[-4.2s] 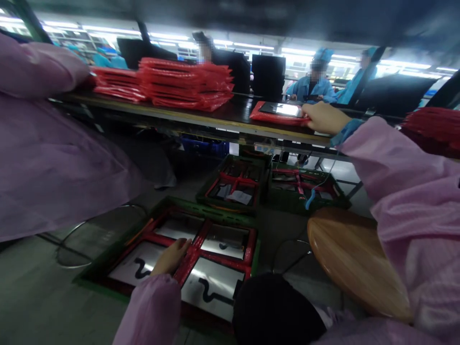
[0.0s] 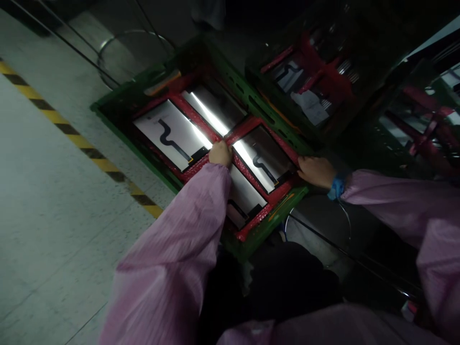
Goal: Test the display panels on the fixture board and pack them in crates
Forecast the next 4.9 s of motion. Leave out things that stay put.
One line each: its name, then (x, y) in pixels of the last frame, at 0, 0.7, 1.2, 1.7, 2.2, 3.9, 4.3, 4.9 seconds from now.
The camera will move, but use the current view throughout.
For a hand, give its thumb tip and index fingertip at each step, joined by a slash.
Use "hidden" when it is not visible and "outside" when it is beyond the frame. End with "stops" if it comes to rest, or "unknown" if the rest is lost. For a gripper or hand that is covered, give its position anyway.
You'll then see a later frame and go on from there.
display panel on red bubble wrap: (243, 199) (243, 199) (237, 194) (233, 189) (233, 192) (209, 85) (214, 103) (217, 99)
right hand: (297, 172)/(299, 165) (300, 173)/(294, 169) (290, 185)/(287, 184) (290, 182)/(287, 175) (291, 169)/(293, 165) (280, 159)/(274, 152) (281, 168)/(277, 170) (288, 175)/(286, 176)

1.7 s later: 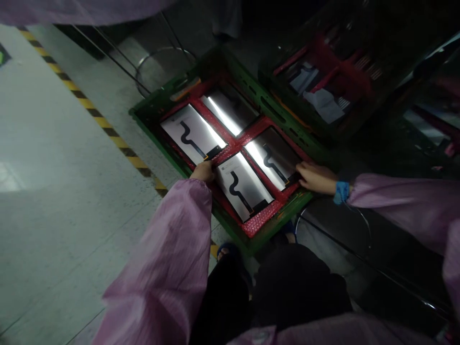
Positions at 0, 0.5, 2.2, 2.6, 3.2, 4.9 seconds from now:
display panel on red bubble wrap: (243, 186) (243, 188) (224, 88) (229, 105) (231, 102) (240, 114)
left hand: (216, 173)/(216, 166) (225, 166)/(225, 162) (212, 102)/(205, 93) (220, 110)/(230, 117) (225, 114)/(213, 105) (231, 77)/(228, 80)
right hand: (300, 181)/(298, 174) (302, 168)/(304, 164) (289, 156)/(284, 150) (291, 166)/(287, 169) (298, 173)/(296, 174) unknown

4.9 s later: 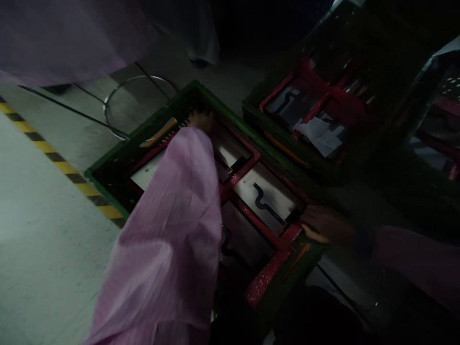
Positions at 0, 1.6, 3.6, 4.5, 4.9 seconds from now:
display panel on red bubble wrap: (226, 150) (216, 149) (216, 149) hidden hidden
left hand: (212, 112)/(209, 113) (217, 269)/(223, 251) unknown

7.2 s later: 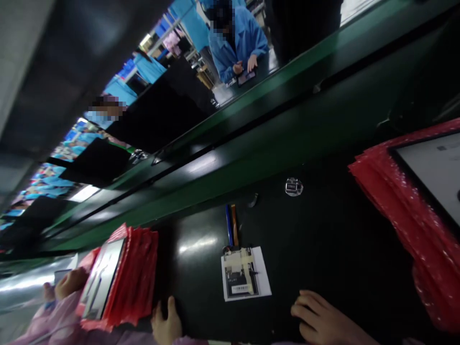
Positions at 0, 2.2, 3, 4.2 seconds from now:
display panel with black flex cable: (435, 177) (435, 177) (385, 258) (306, 247)
red bubble wrap sleeve: (430, 187) outside (390, 298) (307, 264)
left hand: (169, 296)/(160, 299) outside (375, 344)/(360, 297) (224, 238)/(225, 233)
right hand: (296, 321)/(302, 328) outside outside (355, 293)/(347, 282)

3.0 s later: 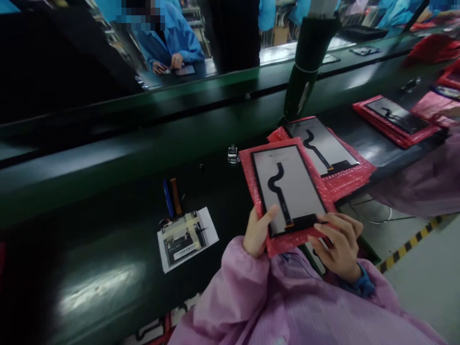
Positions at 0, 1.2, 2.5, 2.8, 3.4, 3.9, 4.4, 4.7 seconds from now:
display panel with black flex cable: (287, 189) (246, 201) (242, 199) stops
red bubble wrap sleeve: (287, 196) (247, 206) (242, 203) stops
blue pen: (168, 198) (171, 195) (313, 209) (275, 215) (271, 222) (354, 177) (378, 159) (293, 211)
blue pen cap: hidden hidden (193, 277) (229, 241) (228, 239) (225, 244) (222, 245) (244, 251)
left hand: (279, 204)/(275, 200) (162, 209)/(163, 206) (200, 271)/(208, 281) (231, 241)/(235, 242) (230, 239)/(231, 240) (229, 241)/(229, 241) (226, 243)/(226, 243) (244, 252)/(249, 245)
right hand: (306, 231)/(310, 224) (273, 203)/(270, 202) (279, 204)/(277, 201) (248, 215)/(252, 216) (248, 219)/(260, 225) (326, 173)/(331, 172) (349, 149)/(351, 161) (283, 213)/(278, 225)

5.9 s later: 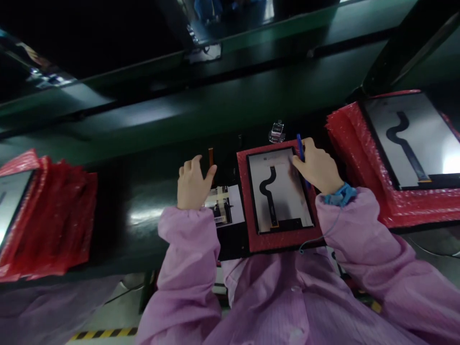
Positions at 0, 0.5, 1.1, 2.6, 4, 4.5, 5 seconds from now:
blue pen: (303, 158) (316, 163) stops
orange flex cable: (211, 160) (202, 161) (215, 170) (232, 194) (229, 192) (221, 192) (221, 192)
left hand: (216, 167)/(205, 157) (204, 161)/(189, 150) (217, 169)/(222, 172) (235, 194)/(233, 202) (235, 191)/(233, 192) (231, 221)/(228, 208) (236, 222)/(233, 208)
right hand: (293, 159)/(295, 148) (264, 196)/(264, 168) (256, 189)/(265, 154) (241, 197)/(241, 200) (238, 199)/(240, 199) (252, 177)/(249, 182) (278, 183)/(277, 175)

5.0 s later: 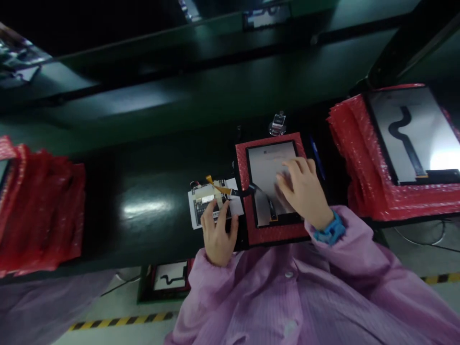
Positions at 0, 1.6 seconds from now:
display panel with black flex cable: (276, 183) (220, 187)
right hand: (279, 177)/(278, 168) (248, 204)/(249, 176)

